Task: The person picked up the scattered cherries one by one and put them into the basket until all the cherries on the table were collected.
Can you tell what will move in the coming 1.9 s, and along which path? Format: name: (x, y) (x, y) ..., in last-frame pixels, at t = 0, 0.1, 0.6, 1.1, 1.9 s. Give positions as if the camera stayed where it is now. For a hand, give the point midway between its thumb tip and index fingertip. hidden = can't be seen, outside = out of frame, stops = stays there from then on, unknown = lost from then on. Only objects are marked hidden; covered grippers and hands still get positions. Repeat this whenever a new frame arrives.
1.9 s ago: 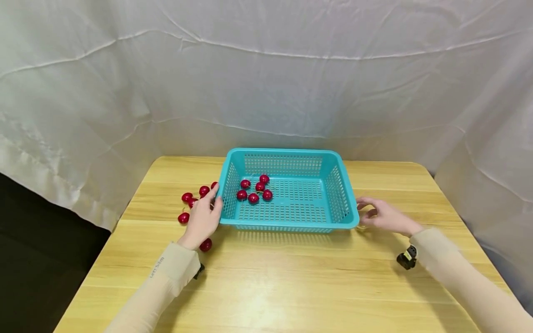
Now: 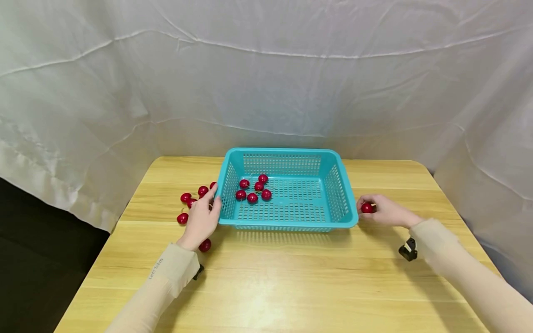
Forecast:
red cherry: (366, 208) (369, 205) (380, 183) (372, 166) (320, 151)
right hand: (360, 215) (363, 212) (371, 190) (363, 173) (316, 158)

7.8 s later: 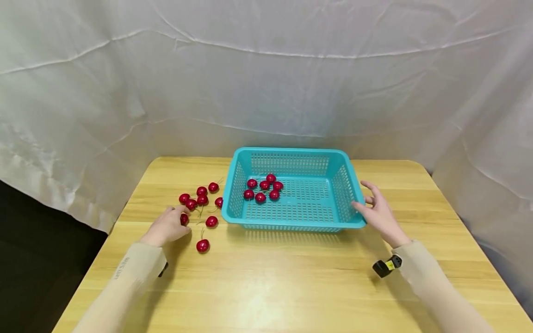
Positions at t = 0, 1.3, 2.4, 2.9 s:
red cherry: (184, 219) (181, 212) (243, 159) hidden
left hand: (191, 222) (187, 217) (246, 164) (269, 184)

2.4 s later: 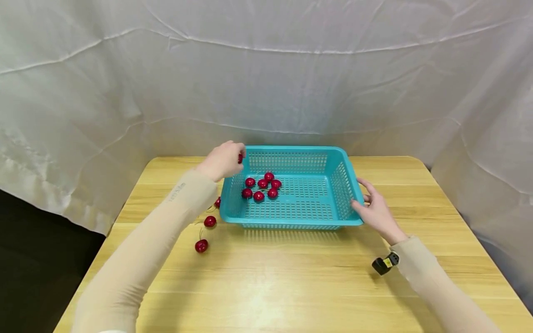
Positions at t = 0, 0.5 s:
left hand: (243, 163) (267, 183)

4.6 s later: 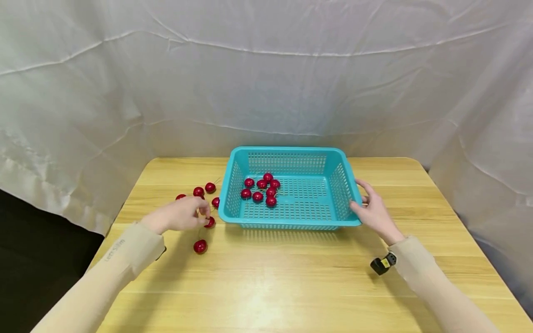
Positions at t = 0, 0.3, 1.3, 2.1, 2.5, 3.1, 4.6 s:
red cherry: (200, 247) (200, 247) (201, 244) (201, 242) (201, 242) (196, 235) (225, 164)
left hand: (209, 221) (210, 243) (206, 251) (202, 248) (202, 248) (199, 242) (226, 173)

